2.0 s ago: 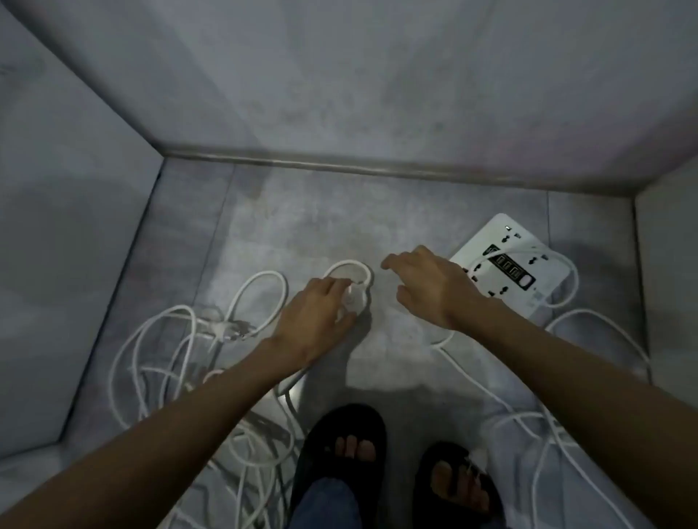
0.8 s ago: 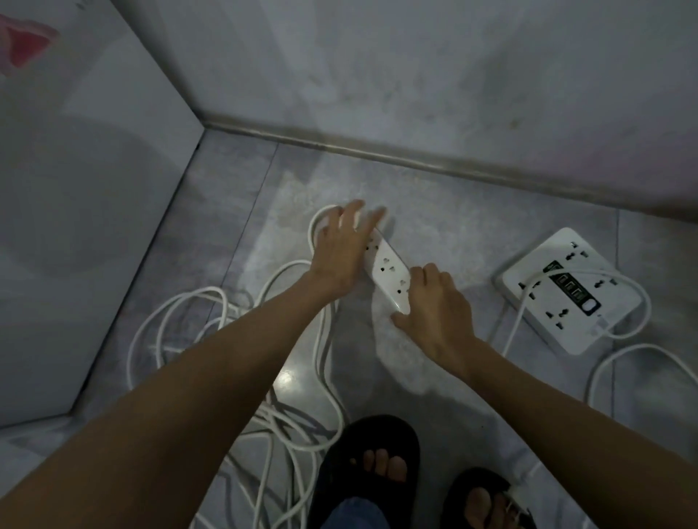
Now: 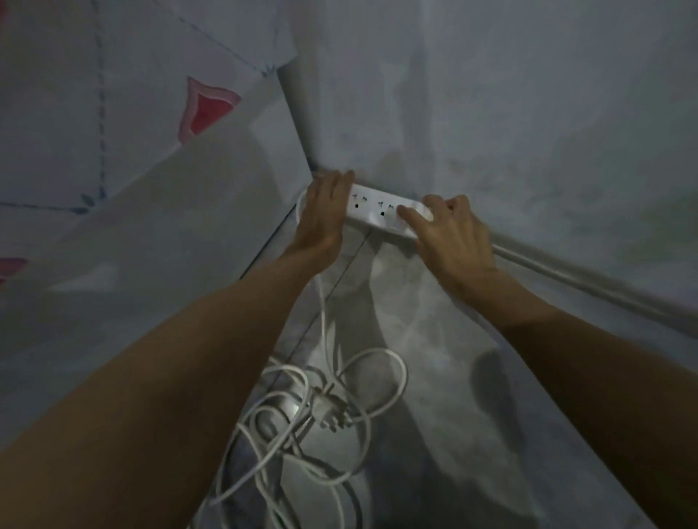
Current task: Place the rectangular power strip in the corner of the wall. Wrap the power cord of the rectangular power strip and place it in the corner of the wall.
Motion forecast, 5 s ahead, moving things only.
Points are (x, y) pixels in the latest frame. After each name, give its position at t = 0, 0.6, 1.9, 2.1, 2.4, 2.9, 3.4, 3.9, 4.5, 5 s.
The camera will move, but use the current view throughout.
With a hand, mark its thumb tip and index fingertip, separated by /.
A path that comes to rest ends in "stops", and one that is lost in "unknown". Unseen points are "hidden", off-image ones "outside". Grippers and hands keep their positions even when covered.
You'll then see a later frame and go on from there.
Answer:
white rectangular power strip: (378, 209) (392, 214) (398, 226) stops
white power cord with plug: (308, 420) (308, 420) (290, 444) (292, 429) (313, 406) outside outside outside (567, 68) outside
left hand: (336, 209)/(346, 172) (354, 242)/(370, 200) (326, 451)/(339, 404) (324, 417)/(348, 391) (400, 355)/(410, 310) unknown
right hand: (430, 246)/(410, 211) (431, 252)/(423, 220) (398, 385)/(390, 344) (421, 399)/(408, 365) (478, 434)/(464, 373) unknown

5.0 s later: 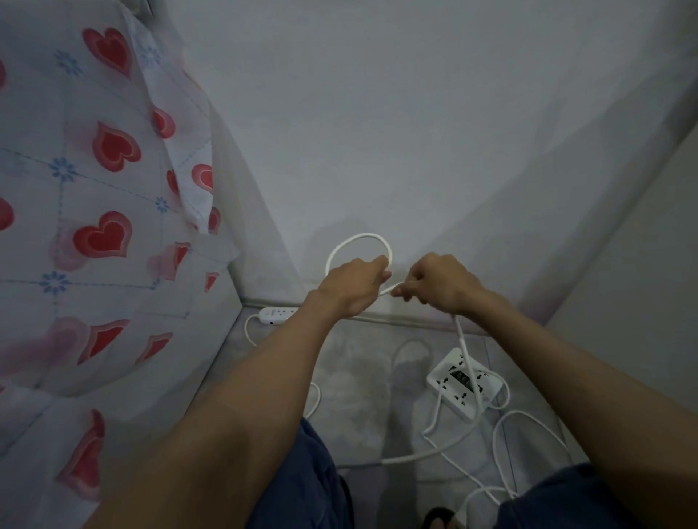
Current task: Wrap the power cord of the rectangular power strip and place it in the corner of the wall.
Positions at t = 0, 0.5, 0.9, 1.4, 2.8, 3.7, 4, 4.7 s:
white power cord with plug: (360, 256) (368, 300) (353, 252) (325, 274) (352, 247) (365, 291) (383, 311) (321, 261)
left hand: (386, 269)/(376, 274) (391, 280)/(385, 293) (335, 225)/(332, 223) (301, 245)/(312, 249) (327, 231)/(314, 235) (393, 270)/(377, 308) (402, 271)/(389, 294) (289, 234)/(299, 239)
right hand: (390, 289)/(408, 300) (427, 304)/(432, 319) (408, 308)/(406, 320) (377, 326)/(374, 342) (380, 343)/(382, 351) (419, 303)/(438, 302) (415, 290)/(432, 298) (393, 330)/(393, 340)

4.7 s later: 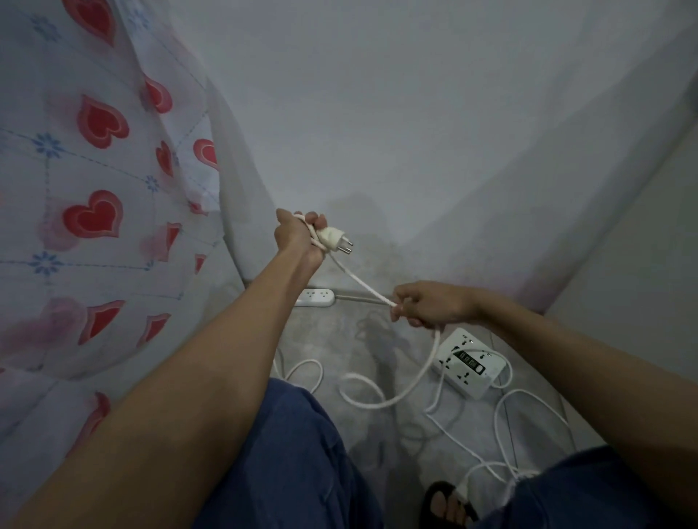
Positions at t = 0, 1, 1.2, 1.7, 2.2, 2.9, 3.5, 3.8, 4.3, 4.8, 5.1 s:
white power cord with plug: (322, 240) (384, 285) (382, 247) (343, 233) (296, 244) (308, 244) (376, 286) (400, 236) (325, 235) (298, 238) (305, 241)
left hand: (289, 212)/(299, 218) (399, 253)/(382, 265) (373, 206)/(365, 223) (323, 221)/(304, 221) (279, 236)/(265, 236) (294, 211)/(310, 223) (404, 252)/(386, 272) (381, 177)/(386, 214) (283, 189)/(306, 211) (259, 200)/(283, 215) (298, 196)/(313, 224)
right hand: (396, 310)/(396, 320) (423, 263)/(432, 279) (419, 279)/(418, 292) (396, 263)/(390, 287) (400, 275)/(394, 289) (334, 308)/(374, 329) (426, 233)/(441, 263) (422, 262)/(428, 284) (385, 310)/(376, 327) (404, 274)/(413, 294) (395, 279)/(393, 296)

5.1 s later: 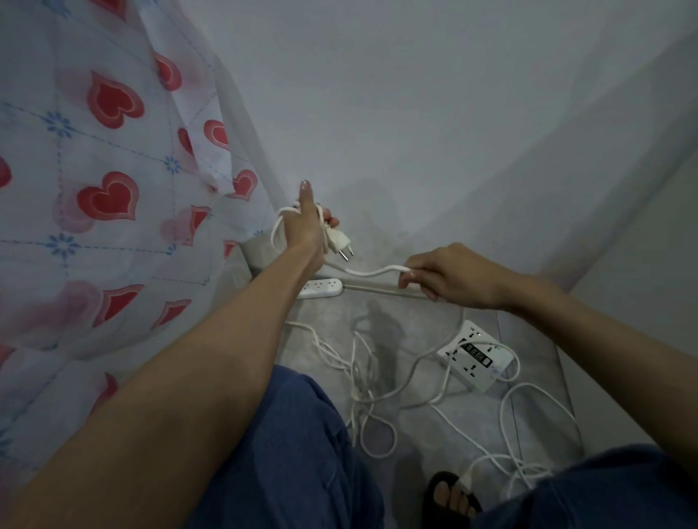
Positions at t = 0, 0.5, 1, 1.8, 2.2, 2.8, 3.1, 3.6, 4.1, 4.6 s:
white power cord with plug: (313, 229) (377, 255) (409, 239) (307, 212) (338, 218) (386, 259) (394, 246) (361, 221) (335, 231) (347, 226)
left hand: (306, 182)/(321, 211) (415, 228)/(409, 272) (410, 211)/(412, 219) (280, 185)/(282, 183) (357, 211)/(362, 232) (425, 251)/(406, 261) (402, 206)/(393, 222) (344, 200)/(344, 194) (309, 210)/(310, 211) (363, 189)/(371, 224)
right hand: (404, 269)/(402, 286) (438, 207)/(443, 232) (435, 241)/(433, 265) (418, 306)/(414, 324) (380, 299)/(406, 304) (434, 230)/(441, 242) (443, 228)/(433, 237) (396, 279)/(394, 295) (382, 317)/(393, 321) (384, 300)/(406, 306)

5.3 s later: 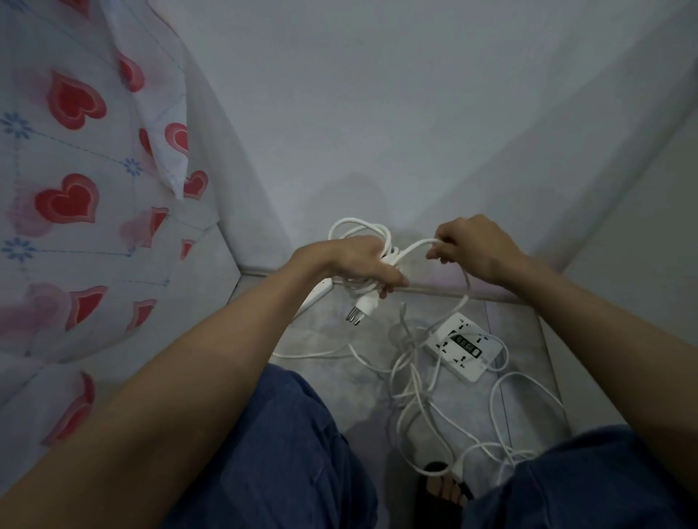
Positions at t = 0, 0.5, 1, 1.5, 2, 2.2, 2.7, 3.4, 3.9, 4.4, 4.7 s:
white power cord with plug: (365, 256) (394, 247) (325, 203) (334, 218) (357, 245) (360, 246) (334, 225) (302, 209) (344, 221) (273, 212) (315, 224)
left hand: (405, 281)/(388, 290) (399, 194)/(410, 228) (290, 171)/(309, 179) (369, 198)/(363, 218) (386, 265)/(364, 265) (378, 271)/(365, 270) (354, 219)/(349, 222) (311, 183)/(302, 190) (340, 192)/(332, 194) (301, 200)/(292, 205) (330, 210)/(325, 212)
right hand: (425, 250)/(436, 258) (426, 257)/(429, 273) (397, 304)/(398, 311) (359, 272)/(375, 273) (408, 291)/(425, 286) (404, 310)/(410, 298) (396, 274)/(396, 288) (440, 329)/(440, 340) (391, 301)/(404, 297) (513, 332)/(521, 343) (447, 315)/(462, 327)

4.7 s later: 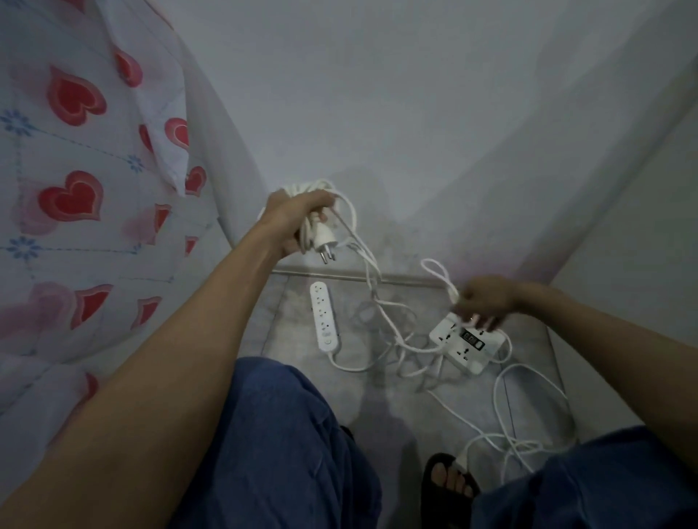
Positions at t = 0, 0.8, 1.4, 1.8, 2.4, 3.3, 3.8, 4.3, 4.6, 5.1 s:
white power cord with plug: (316, 218) (367, 251) (345, 197) (288, 160) (378, 179) (337, 212) (358, 274) (341, 182) (329, 214) (338, 228)
left hand: (331, 204)/(326, 206) (380, 221)/(377, 239) (324, 162)/(323, 174) (265, 139)/(269, 143) (361, 132)/(366, 148) (364, 199)/(362, 220) (407, 253)/(371, 276) (292, 146)/(338, 161) (293, 166)/(331, 189) (376, 225)/(369, 244)
right hand: (450, 307)/(465, 320) (425, 218)/(432, 230) (432, 249)/(420, 238) (477, 330)/(480, 324) (380, 248)/(376, 245) (359, 278)/(359, 285) (431, 248)/(441, 254) (402, 287)/(402, 297) (375, 300)/(377, 303) (372, 230)/(370, 249)

